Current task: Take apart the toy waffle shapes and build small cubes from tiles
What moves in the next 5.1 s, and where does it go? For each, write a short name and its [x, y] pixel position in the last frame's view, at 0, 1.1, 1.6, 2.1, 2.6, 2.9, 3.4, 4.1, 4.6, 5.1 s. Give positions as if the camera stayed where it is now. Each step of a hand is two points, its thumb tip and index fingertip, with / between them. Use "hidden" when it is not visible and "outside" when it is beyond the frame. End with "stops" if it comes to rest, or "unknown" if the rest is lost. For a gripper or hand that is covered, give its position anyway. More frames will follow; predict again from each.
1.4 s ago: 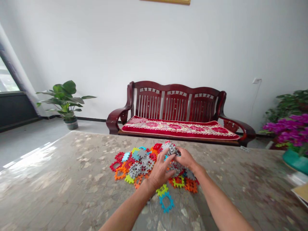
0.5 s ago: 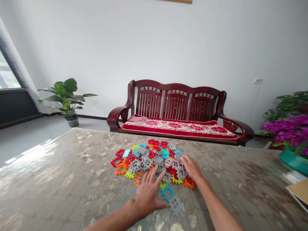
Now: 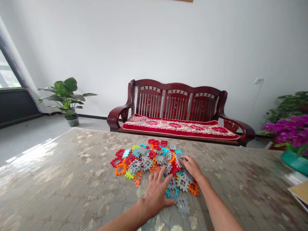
pile of colorful waffle tiles: [154, 166] [154, 165] [152, 162] [154, 162] [158, 163] [161, 165] [163, 165] [158, 168] stops
left hand: [175, 207]/[173, 175] [165, 179]/[172, 173] [167, 187]/[174, 183] [137, 163]/[133, 146] [133, 183]/[131, 156] [133, 179]/[132, 158] [133, 168]/[134, 153] [138, 161]/[145, 156] [143, 167]/[150, 152] [141, 162]/[145, 151]
right hand: [181, 160]/[180, 159] [184, 166]/[183, 157] [190, 181]/[186, 170] [170, 165]/[168, 155] [136, 145]/[139, 141] [132, 147]/[135, 149] [132, 148]/[132, 150] [163, 145]/[162, 144] [166, 158]/[159, 151] [172, 156]/[168, 154]

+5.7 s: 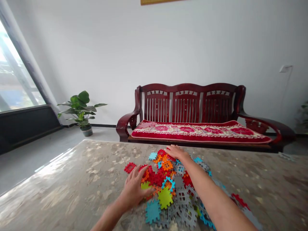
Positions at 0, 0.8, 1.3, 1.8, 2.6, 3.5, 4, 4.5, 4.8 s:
pile of colorful waffle tiles: [173, 187] [174, 191] [179, 193] [177, 191] [179, 198] [179, 194] [177, 199] [180, 194] [177, 192]
left hand: [150, 190]/[148, 169] [160, 193]/[160, 170] [170, 183]/[169, 163] [141, 165]/[136, 160] [164, 173]/[164, 165] outside/[189, 223] [181, 193]/[188, 184] [164, 189]/[166, 177] outside/[216, 227]
right hand: [165, 150]/[166, 147] [168, 161]/[164, 160] [185, 161]/[180, 158] [197, 159]/[197, 157] [185, 166]/[181, 163] [191, 219]/[184, 192] [189, 180]/[185, 173] [239, 187]/[237, 179] [233, 189]/[229, 183]

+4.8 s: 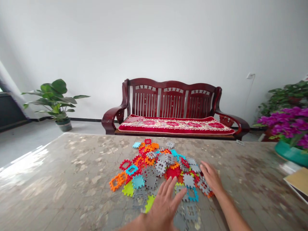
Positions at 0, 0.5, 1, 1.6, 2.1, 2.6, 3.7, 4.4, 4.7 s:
pile of colorful waffle tiles: [160, 173] [157, 172] [157, 172] [158, 172] [148, 171] [150, 172] [153, 167] stops
lime green window tile: hidden hidden hidden hidden [166, 190] [166, 190] [166, 190] [176, 177] [182, 172]
solid orange tile: hidden hidden hidden hidden hidden hidden hidden [169, 169] [177, 161]
left hand: outside/[185, 191] [192, 209]/[181, 172] [188, 210]/[181, 170] [181, 182]/[181, 165] [159, 160]/[164, 149] [145, 173]/[147, 163] [163, 196]/[162, 172] [145, 182]/[146, 175] [143, 180]/[147, 175]
right hand: [202, 166]/[200, 163] [188, 166]/[186, 163] [186, 164]/[186, 164] [184, 164]/[181, 163] [161, 150]/[158, 149] [173, 152]/[172, 147] [184, 180]/[185, 169] [175, 172]/[173, 171] [183, 166]/[182, 161]

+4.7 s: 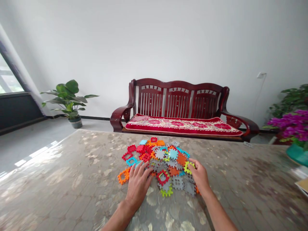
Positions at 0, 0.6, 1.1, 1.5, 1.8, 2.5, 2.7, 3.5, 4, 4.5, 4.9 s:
lime green window tile: [189, 167] [192, 169] [191, 172] [188, 173] [192, 166] [195, 172] [191, 174] stops
solid orange tile: [182, 159] [180, 163] [177, 170] [177, 170] [171, 159] [181, 183] [179, 187] stops
left hand: [150, 175]/[154, 171] [169, 170]/[170, 158] [174, 168]/[178, 163] [172, 167]/[176, 167] [166, 158]/[171, 158] [170, 194]/[176, 181] [166, 189]/[174, 186] [131, 158]/[128, 153] [131, 159]/[127, 152] [132, 159]/[131, 154] [141, 153]/[142, 156]
right hand: [189, 164]/[188, 160] [190, 167]/[187, 163] [186, 169]/[184, 166] [186, 169]/[183, 166] [192, 166]/[189, 161] [194, 168]/[194, 162] [191, 167]/[189, 161] [193, 168]/[190, 163] stops

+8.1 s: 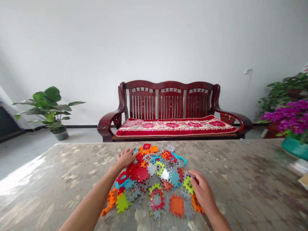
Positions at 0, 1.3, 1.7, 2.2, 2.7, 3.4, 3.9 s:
pile of colorful waffle tiles: hidden [152, 179] [153, 181] [129, 190] [93, 203] [76, 209] [69, 211]
lime green window tile: [189, 185] [189, 185] [185, 191] [159, 198] [122, 210] [113, 211] hidden
solid orange tile: [177, 205] [177, 205] [177, 205] [177, 205] [177, 205] [177, 205] outside
solid red tile: [141, 173] [141, 173] [139, 176] [109, 190] [57, 209] outside outside
right hand: [192, 178]/[188, 172] [170, 154]/[168, 148] [164, 156]/[163, 150] [141, 160]/[143, 154] [112, 165]/[116, 158] [161, 169]/[159, 167] [172, 177]/[168, 173]

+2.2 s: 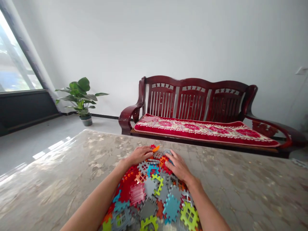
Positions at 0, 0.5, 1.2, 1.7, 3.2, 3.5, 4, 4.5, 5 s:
pile of colorful waffle tiles: [150, 192] [115, 197] [103, 203] [96, 202] [90, 201] stops
lime green window tile: [190, 215] [147, 216] [139, 216] hidden [122, 210] stops
solid orange tile: [205, 224] [205, 224] [205, 224] outside outside stops
solid red tile: [138, 193] [87, 202] outside stops
left hand: [153, 153]/[155, 152] [125, 151]/[128, 152] outside/[175, 200] [148, 215]/[158, 199] [170, 194]/[167, 179] [169, 194]/[168, 179] [173, 191]/[171, 177] [174, 190]/[175, 190] [174, 192]/[175, 194]
right hand: [165, 162]/[165, 154] [135, 160]/[138, 154] [190, 179]/[185, 174] [203, 191]/[196, 184] [211, 189]/[204, 182] [208, 187]/[202, 182] [206, 187]/[200, 181] [205, 186]/[200, 182] [206, 185]/[200, 184]

